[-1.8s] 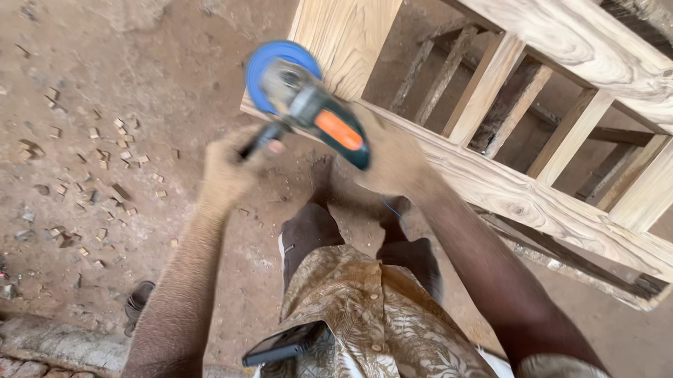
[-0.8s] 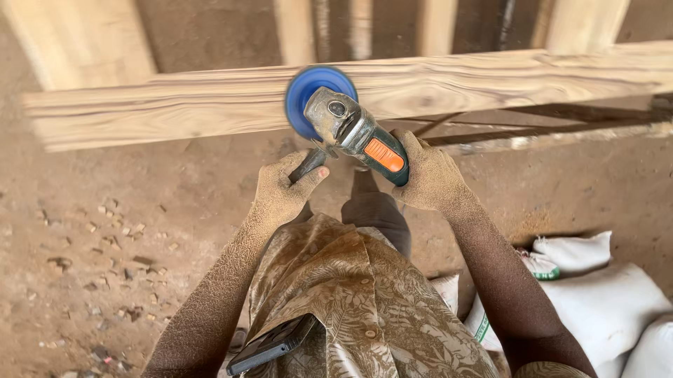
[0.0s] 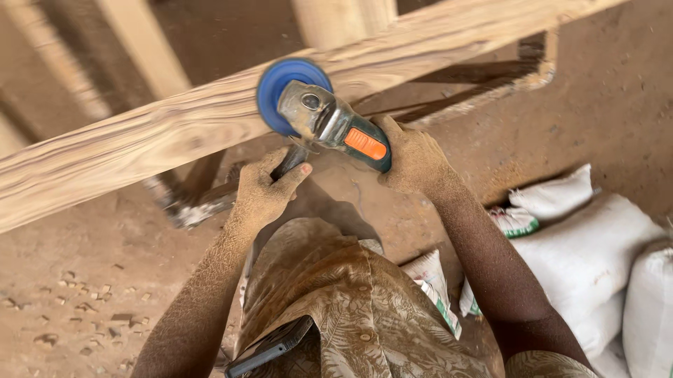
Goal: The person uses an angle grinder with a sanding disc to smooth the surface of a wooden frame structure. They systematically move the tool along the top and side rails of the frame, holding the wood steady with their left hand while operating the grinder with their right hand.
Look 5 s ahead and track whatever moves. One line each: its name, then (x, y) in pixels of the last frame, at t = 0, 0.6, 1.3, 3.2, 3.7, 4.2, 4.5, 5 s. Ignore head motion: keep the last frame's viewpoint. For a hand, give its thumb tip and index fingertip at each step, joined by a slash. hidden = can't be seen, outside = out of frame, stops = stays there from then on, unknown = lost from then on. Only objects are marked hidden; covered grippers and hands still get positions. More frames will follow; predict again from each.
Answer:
angle grinder with blue sanding disc: (330, 121) (413, 117) (494, 115) (533, 147) (500, 209) (471, 261) (456, 289) (430, 324)
wooden frame with crossbars: (345, 19) (345, 19) (345, 19) (345, 19) outside outside outside (197, 68)
left hand: (308, 169)/(295, 149) (393, 160)/(381, 147) (469, 153)/(459, 131) (121, 215)/(82, 202) (110, 164)/(94, 128) outside outside outside
right hand: (384, 176)/(378, 127) (455, 177)/(455, 124) (517, 178)/(525, 125) (481, 187)/(493, 165) unknown

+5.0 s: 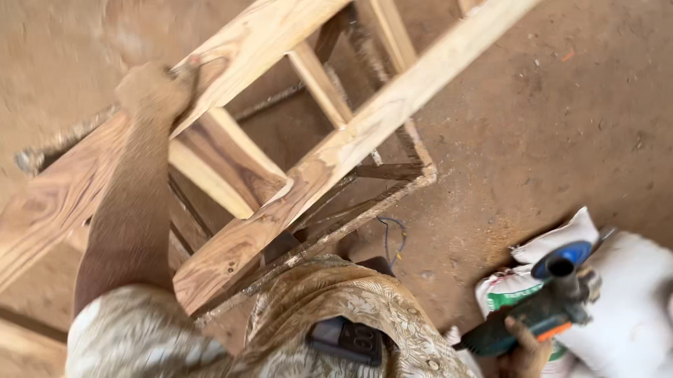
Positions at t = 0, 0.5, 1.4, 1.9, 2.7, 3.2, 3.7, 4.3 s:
angle grinder with blue sanding disc: (547, 305) (550, 257) (293, 174) (298, 156) (239, 197) (281, 154) (201, 241) (265, 172)
wooden frame with crossbars: (229, 163) (265, 161) (229, 124) stops
left hand: (197, 66)/(177, 97) (237, 66)/(223, 83) (278, 211)/(282, 211) (287, 192)/(292, 192) (233, 237)/(235, 228) (271, 195)/(277, 193) (201, 271)/(210, 262) (253, 212)/(257, 204)
right hand: (516, 322)/(522, 309) (510, 285)/(520, 270) (341, 197)/(330, 160) (341, 181)/(326, 144) (284, 212)/(261, 175) (321, 185)/(305, 141) (248, 240)/(225, 206) (314, 188)/(298, 152)

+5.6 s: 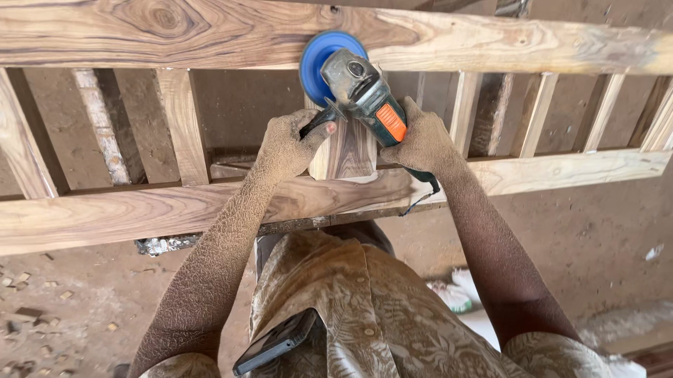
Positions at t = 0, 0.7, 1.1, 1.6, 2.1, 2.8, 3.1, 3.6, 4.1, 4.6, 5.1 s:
angle grinder with blue sanding disc: (366, 92) (408, 129) (391, 127) (404, 116) (327, 163) (272, 184) (248, 184) (386, 192) (295, 207) (135, 206) (74, 204)
left hand: (334, 127)/(327, 118) (377, 161)/(370, 148) (357, 158)/(353, 144) (369, 151)/(363, 137) (300, 199)/(300, 190) (246, 215)/(238, 200) (221, 218)/(217, 206) (363, 214)/(356, 205) (266, 236)/(262, 222) (102, 252)/(109, 236) (52, 258)/(59, 240)
right hand: (386, 154)/(397, 110) (422, 181)/(432, 140) (399, 182)/(413, 140) (408, 176)/(422, 125) (357, 209)/(361, 168) (301, 228)/(306, 178) (286, 228)/(287, 180) (388, 238)/(398, 200) (317, 250)/(329, 205) (187, 242)/(182, 196) (139, 237)/(125, 183)

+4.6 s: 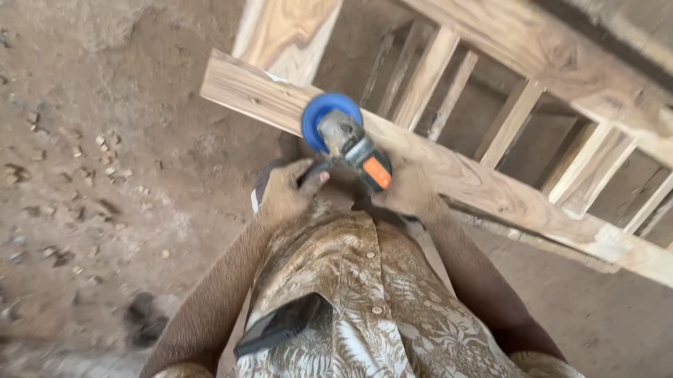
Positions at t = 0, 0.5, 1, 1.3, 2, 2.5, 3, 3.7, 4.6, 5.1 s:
angle grinder with blue sanding disc: (354, 150) (319, 130) (325, 123) (371, 131) (509, 209) (515, 202) (520, 200) (522, 200) (478, 10) (495, 7)
wooden frame with crossbars: (592, 168) (592, 168) (592, 168) (592, 168) (592, 168) (592, 168) (592, 168) (592, 168) (660, 178) outside
left hand: (326, 176)/(320, 167) (292, 165)/(287, 154) (300, 158)/(299, 151) (340, 160)/(341, 153) (310, 86)/(260, 38) (306, 92)/(261, 36) (287, 82)/(259, 32) (211, 51)/(207, 35) (265, 64)/(264, 84) (265, 72)/(277, 89)
right hand: (376, 196)/(383, 158) (352, 176)/(356, 130) (357, 168)/(352, 111) (391, 181)/(397, 133) (471, 246)/(496, 227) (471, 239)/(492, 218) (475, 237)/(496, 217) (473, 236)/(495, 220) (479, 94)/(497, 44) (505, 87)/(521, 27)

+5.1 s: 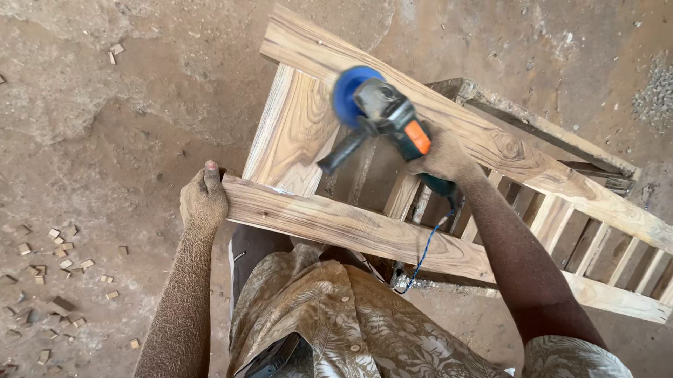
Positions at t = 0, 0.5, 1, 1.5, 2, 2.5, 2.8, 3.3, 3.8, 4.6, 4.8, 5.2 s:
angle grinder with blue sanding disc: (394, 114) (384, 69) (386, 88) (358, 48) (436, 116) (459, 158) (361, 181) (280, 203) (291, 200) (424, 217) (399, 243) (331, 274)
wooden frame with crossbars: (549, 226) (554, 223) (551, 217) (558, 213) (552, 222) (523, 220) stops
left hand: (211, 161)/(222, 173) (218, 160)/(229, 170) (212, 163)/(226, 172) (212, 164)/(228, 175) (202, 164)/(219, 172) (168, 169)/(176, 168) (201, 204)/(223, 194) (209, 240)/(220, 223) (226, 236)/(236, 227) (364, 219)/(358, 199) (311, 241)/(315, 223) outside
right hand: (410, 170)/(415, 128) (400, 140)/(407, 94) (407, 147)/(409, 106) (376, 119)/(381, 71) (438, 172)/(448, 134) (439, 209)/(452, 186) (371, 227)/(380, 185) (307, 243)/(301, 197) (324, 239)/(319, 197) (410, 272)/(422, 246) (385, 289)/(395, 263) (323, 318)/(324, 287)

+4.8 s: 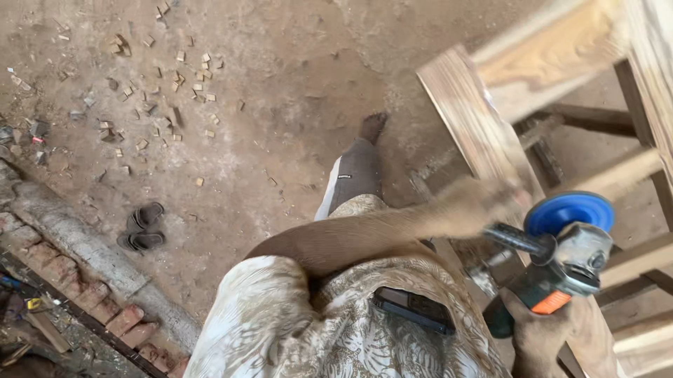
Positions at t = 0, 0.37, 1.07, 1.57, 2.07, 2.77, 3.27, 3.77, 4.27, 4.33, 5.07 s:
angle grinder with blue sanding disc: (563, 268) (496, 237) (412, 204) (400, 250) (337, 285) (318, 326) (327, 342) (337, 332) (340, 316) stops
wooden frame with crossbars: (636, 341) (636, 341) (636, 341) (636, 341) (636, 341) (636, 341) (450, 338) (433, 334) (432, 319) stops
left hand: (509, 196)/(509, 185) (199, 150)/(200, 157) (208, 148)/(206, 146) (217, 104)/(220, 97) (211, 141)/(201, 137) (348, 78)/(357, 65) (296, 87)/(315, 66) (282, 95)/(295, 96) outside outside outside
right hand: (504, 291)/(534, 280) (446, 264)/(470, 242) (383, 232)/(400, 217) (368, 263)/(377, 256) (299, 301)/(321, 286) (274, 321)/(291, 317) (283, 332)/(307, 328) (292, 325)/(315, 321) (288, 311)/(313, 303) (289, 312)/(314, 304) (293, 308)/(321, 302)

